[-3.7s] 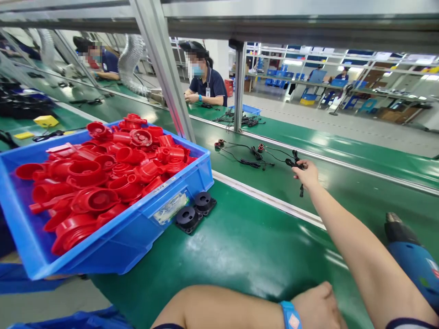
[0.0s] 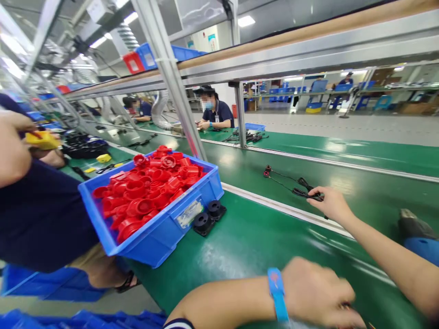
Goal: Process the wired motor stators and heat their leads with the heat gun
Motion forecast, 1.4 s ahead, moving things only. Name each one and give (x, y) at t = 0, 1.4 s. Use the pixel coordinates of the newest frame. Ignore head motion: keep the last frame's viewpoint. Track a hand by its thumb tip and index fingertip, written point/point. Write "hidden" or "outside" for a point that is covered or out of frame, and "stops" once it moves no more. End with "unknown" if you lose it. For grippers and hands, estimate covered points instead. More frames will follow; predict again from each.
motor stator with black cable: (268, 171) (359, 271)
left hand: outside/(343, 301) (354, 295)/(349, 275)
right hand: (308, 199)/(310, 196) outside

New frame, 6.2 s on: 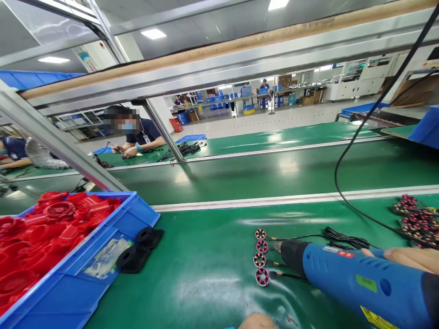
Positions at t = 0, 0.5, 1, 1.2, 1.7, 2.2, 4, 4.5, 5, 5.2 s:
blue heat gun: hidden (356, 255) (353, 246) (353, 245) (361, 250) (346, 244) hidden hidden hidden (338, 267)

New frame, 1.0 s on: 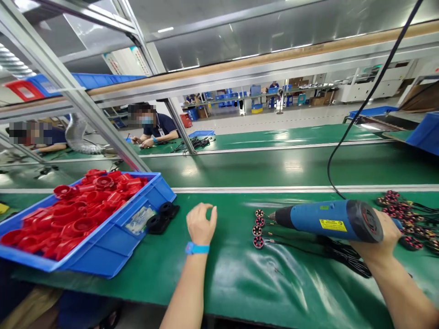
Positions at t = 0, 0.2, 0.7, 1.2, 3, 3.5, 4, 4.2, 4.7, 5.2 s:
blue heat gun: (329, 220) (329, 219) (334, 222) (324, 218) hidden hidden hidden (309, 224) (298, 194) (313, 193)
left hand: (218, 212)/(216, 212) (216, 215)/(211, 209) (200, 209)/(201, 209) (201, 209)/(202, 210) (200, 209)/(204, 211) (201, 209)/(204, 212) (232, 213)/(227, 207) (315, 243)/(307, 206) (288, 210)/(295, 194) (258, 245)/(262, 244)

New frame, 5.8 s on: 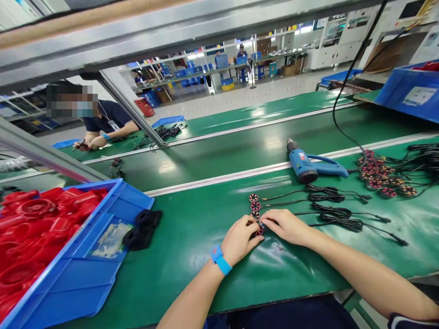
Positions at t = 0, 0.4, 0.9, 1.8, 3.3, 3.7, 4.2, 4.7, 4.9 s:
motor stator with black cable: (256, 207) (256, 207) (256, 207) (256, 207) (255, 212) (256, 212) (255, 215) stops
motor stator with black cable: (255, 216) (255, 216) (255, 216) (257, 223) (256, 230) stops
motor stator with black cable: (259, 229) (259, 231) (258, 242) (260, 246) stops
left hand: (262, 239)/(260, 234) (263, 235)/(260, 227) (263, 256)/(264, 229) (259, 230)/(256, 219) (258, 217)/(256, 214) (259, 218)/(256, 207) (259, 219)/(256, 218) (256, 203)/(253, 188) (254, 206)/(251, 190)
right hand: (263, 220)/(259, 225) (267, 223)/(269, 229) (270, 228)/(262, 225) (266, 213)/(267, 220) (263, 203)/(259, 207) (262, 209)/(264, 211) (267, 206)/(262, 204) (262, 204)/(254, 193) (260, 207)/(257, 200)

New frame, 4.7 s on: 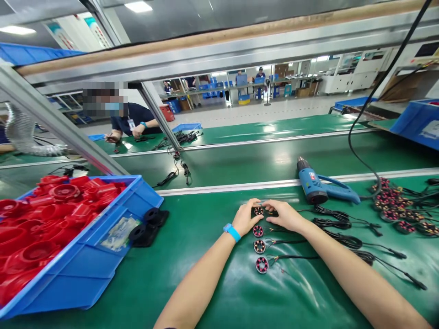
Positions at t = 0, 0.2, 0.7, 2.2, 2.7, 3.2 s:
motor stator with black cable: (258, 211) (257, 213) (258, 218) hidden (258, 222) (258, 222)
left hand: (262, 217)/(261, 201) (259, 220)/(259, 203) (263, 223)/(262, 217) (267, 234)/(267, 234) (243, 199)/(243, 200) (217, 194)/(215, 194)
right hand: (268, 220)/(261, 206) (266, 222)/(263, 215) (268, 212)/(265, 212) (280, 233)/(281, 232) (307, 191)/(304, 189) (340, 192)/(333, 185)

